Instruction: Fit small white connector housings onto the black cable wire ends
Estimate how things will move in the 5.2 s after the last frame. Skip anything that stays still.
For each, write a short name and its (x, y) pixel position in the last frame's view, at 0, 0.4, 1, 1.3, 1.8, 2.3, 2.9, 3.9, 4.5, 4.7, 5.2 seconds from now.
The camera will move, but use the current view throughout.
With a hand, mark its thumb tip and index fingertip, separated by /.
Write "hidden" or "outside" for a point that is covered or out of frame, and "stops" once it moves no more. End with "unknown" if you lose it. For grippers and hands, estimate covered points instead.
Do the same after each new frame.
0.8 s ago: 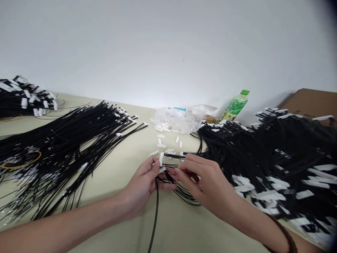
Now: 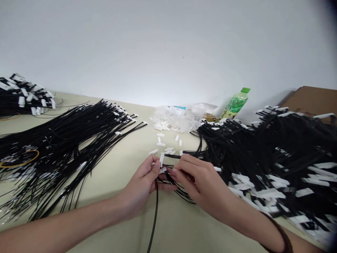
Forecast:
black cable harness with white connectors: (174, 164) (174, 158) (175, 158) (175, 159) (177, 165) (179, 165) (173, 162) (174, 164) (176, 158) (171, 155) (179, 164)
left hand: (165, 161)/(167, 167) (162, 159)/(164, 162) (162, 160)/(165, 164) (162, 160)/(163, 166) (160, 160)/(164, 163) (161, 160)/(163, 165) (162, 161)/(166, 165) (166, 162)/(167, 167) (163, 160)/(159, 167) (159, 158)/(161, 164) (158, 160)/(160, 166)
right hand: (176, 169)/(180, 182) (168, 191)/(164, 194) (159, 202)/(162, 205) (159, 201)/(158, 202) (192, 143)/(189, 146) unknown

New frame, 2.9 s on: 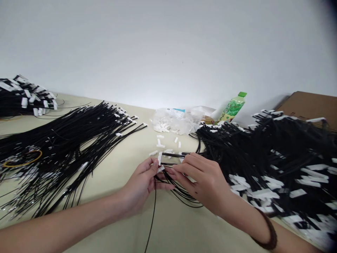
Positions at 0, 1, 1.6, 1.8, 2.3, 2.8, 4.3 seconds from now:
black cable harness with white connectors: (173, 163) (174, 164) (175, 159) (170, 156) (178, 164) (173, 162) (172, 166)
left hand: (162, 162)/(166, 166) (166, 163)/(167, 168) (163, 161)/(159, 168) (159, 159)/(161, 165) (158, 161)/(160, 166) (161, 161)/(165, 166) (163, 163)/(165, 171)
right hand: (175, 169)/(176, 175) (175, 176)/(174, 180) (162, 200)/(159, 199) (175, 177)/(165, 181) (233, 115)/(232, 114) (175, 171)/(174, 180) (173, 169)/(173, 169)

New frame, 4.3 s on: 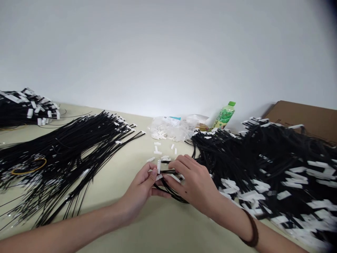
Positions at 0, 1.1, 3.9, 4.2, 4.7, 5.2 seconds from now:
black cable harness with white connectors: (167, 171) (217, 171) (214, 189) stops
left hand: (160, 168)/(162, 176) (173, 148)/(166, 152) outside/(75, 213) (112, 152)/(110, 150) (111, 143)/(113, 145) (147, 185)/(159, 175)

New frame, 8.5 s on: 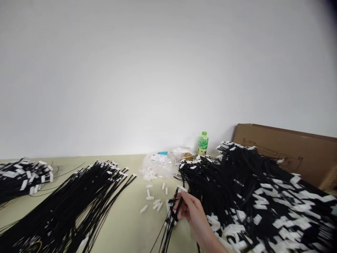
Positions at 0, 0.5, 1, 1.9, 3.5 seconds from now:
black cable harness with white connectors: (170, 223) (165, 250) outside outside outside
right hand: (181, 191)/(175, 198) (180, 198)/(172, 207) (167, 216)/(162, 216) (175, 213)/(171, 214) unknown

